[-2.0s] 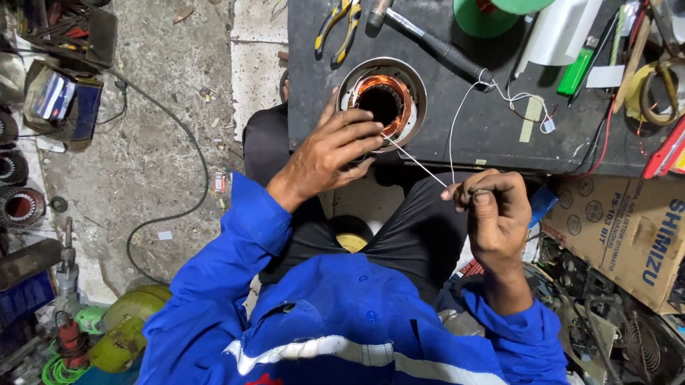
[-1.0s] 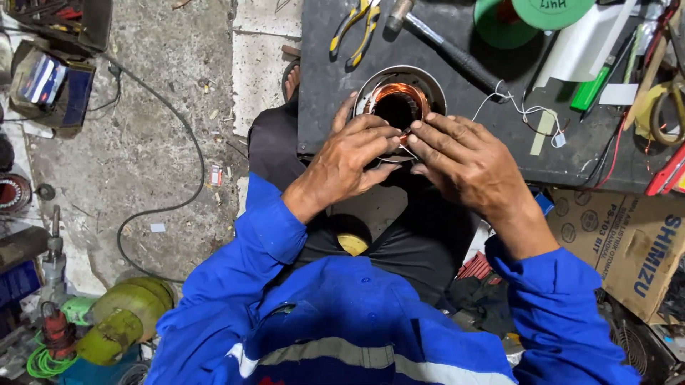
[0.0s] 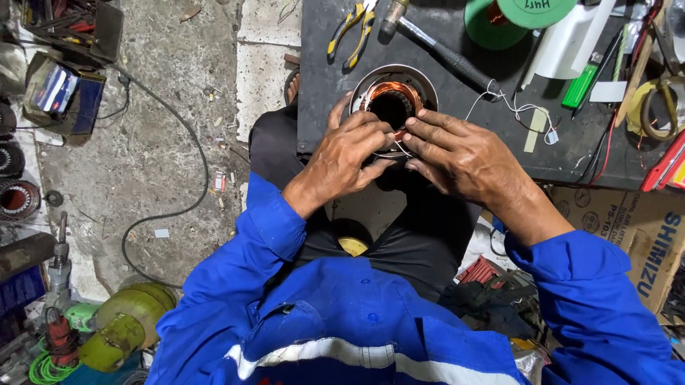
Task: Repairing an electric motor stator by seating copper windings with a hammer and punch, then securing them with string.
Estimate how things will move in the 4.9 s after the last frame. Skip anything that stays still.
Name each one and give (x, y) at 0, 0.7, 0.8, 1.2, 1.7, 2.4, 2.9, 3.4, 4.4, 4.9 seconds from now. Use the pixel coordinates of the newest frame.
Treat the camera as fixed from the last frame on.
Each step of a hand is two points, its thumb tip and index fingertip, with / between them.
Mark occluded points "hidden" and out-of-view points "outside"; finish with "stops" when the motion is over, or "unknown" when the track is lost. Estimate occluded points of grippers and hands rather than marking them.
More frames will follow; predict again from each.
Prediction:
white binding string: (474, 106) (475, 114) (475, 114) (462, 124) (470, 113) (457, 179) (407, 156) (402, 155) (404, 170) (442, 184)
left hand: (395, 160)/(389, 144) (393, 159)/(395, 140) (392, 160)/(393, 141) (395, 162)/(391, 146) (392, 164)/(388, 147) (394, 172)/(388, 148) (391, 161)/(389, 150) (388, 151)/(386, 149) (386, 145)/(388, 147) (380, 169)/(387, 149)
right hand: (409, 158)/(403, 141) (418, 161)/(417, 137) (456, 152)/(459, 133) (540, 134)/(536, 131) (532, 130)/(539, 138) (468, 198)/(462, 185) (416, 157)/(417, 151) (394, 166)/(393, 160) (409, 194)/(405, 192) (518, 148)/(513, 147)

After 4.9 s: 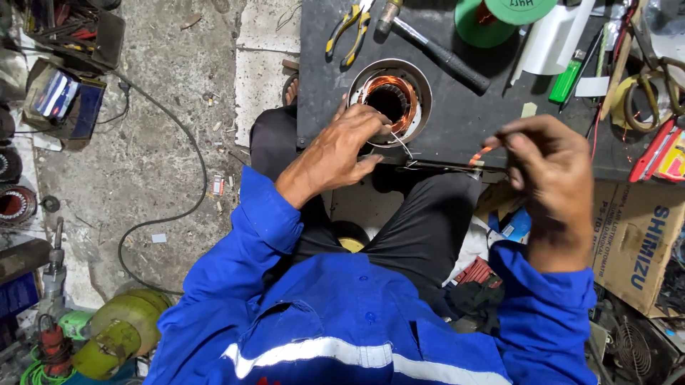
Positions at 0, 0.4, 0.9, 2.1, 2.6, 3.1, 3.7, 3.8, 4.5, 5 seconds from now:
white binding string: (439, 168) (438, 166) (448, 169) (406, 150) (425, 165) (418, 160) (412, 162) (412, 163) (559, 129) (428, 129)
left hand: (379, 158)/(385, 137) (380, 157)/(386, 137) (380, 157)/(386, 136) (381, 153)/(387, 133) (377, 154)/(375, 138) (373, 155)/(371, 139) (370, 156)/(376, 138) (370, 156)/(378, 137) (378, 148)/(388, 137) (377, 150)/(386, 135)
right hand: (510, 131)/(505, 130) (440, 116)/(440, 121) (422, 110)/(421, 120) (407, 145)/(405, 149) (401, 125)/(398, 121) (392, 120)/(389, 112) (381, 111)/(376, 106) (382, 113)/(379, 108) (591, 245)/(579, 251) (423, 139)/(430, 122)

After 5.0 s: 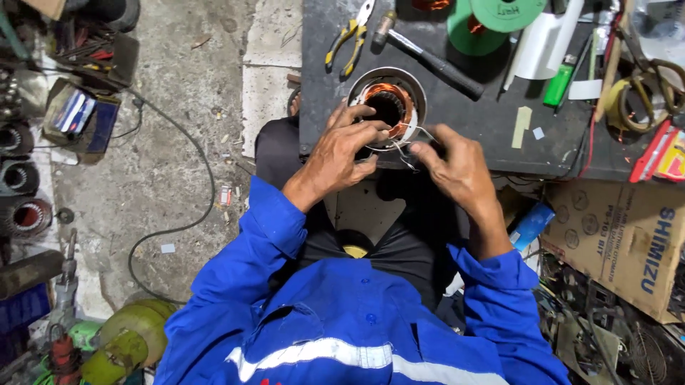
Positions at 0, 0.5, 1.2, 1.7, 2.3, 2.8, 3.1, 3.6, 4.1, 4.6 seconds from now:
white binding string: (422, 133) (424, 129) (428, 123) (435, 155) (437, 155) (436, 156) (437, 163) (419, 102) (421, 90) (419, 90)
small mallet with black grip: (428, 59) (428, 59) (428, 59) (428, 59) (428, 59) (428, 59) (428, 59) (429, 60) (479, 62) (435, 149)
left hand: (373, 154)/(382, 140) (375, 158)/(384, 141) (374, 159)/(383, 140) (375, 158)/(383, 140) (385, 142)/(384, 138) (388, 137)/(390, 133) (420, 158)/(416, 149) (409, 63)/(404, 75) (410, 48)/(406, 61) (410, 41)/(400, 61)

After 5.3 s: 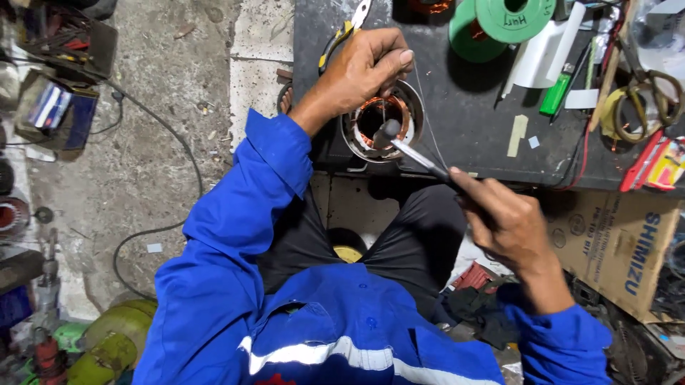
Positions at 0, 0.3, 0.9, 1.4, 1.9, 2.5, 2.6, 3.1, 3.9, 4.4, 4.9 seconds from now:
white binding string: (421, 98) (443, 163) (428, 161) (431, 159) (433, 157) (432, 164) (434, 160) (429, 167) (438, 161) (437, 172) (406, 163)
small mallet with black grip: (428, 165) (525, 137) (449, 134) (438, 127) (421, 145) (422, 136) (424, 143) (425, 131) (438, 167) (469, 129) (450, 139)
left hand: (410, 52)/(399, 71) (426, 157)/(435, 154) (427, 191)/(424, 197) (428, 189)/(417, 199) (427, 193)/(421, 199) (424, 192)/(424, 199) (426, 194)/(429, 198) (429, 192)/(417, 198) (429, 189)/(425, 195) (433, 215)/(440, 203) (434, 235)/(445, 226)
right hand: (468, 199)/(456, 170) (537, 193)/(551, 160) (495, 188)/(477, 149) (456, 187)/(457, 152) (467, 188)/(454, 147) (479, 188)/(452, 147) (485, 201)/(456, 149) (451, 185)/(451, 154) (478, 201)/(468, 180) (477, 159)/(480, 142) (412, 170)/(411, 172)

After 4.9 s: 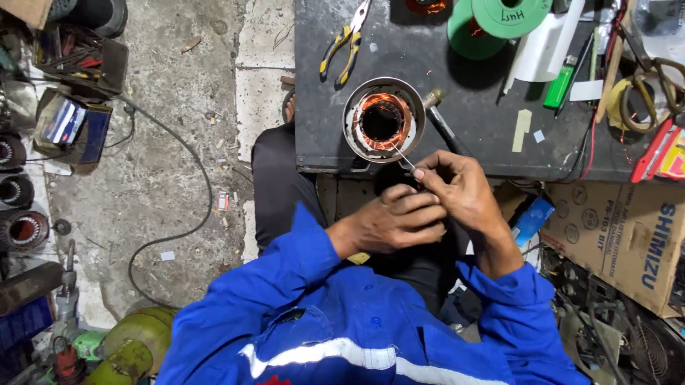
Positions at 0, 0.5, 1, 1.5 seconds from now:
white binding string: (408, 161) (406, 154) (403, 151) (390, 143)
left hand: (438, 231)/(449, 222) (384, 153)/(387, 147) (389, 151)/(385, 145) (389, 151)/(380, 145)
right hand: (414, 168)/(414, 170) (428, 166)/(416, 155) (428, 168)/(413, 155) (427, 168)/(399, 135)

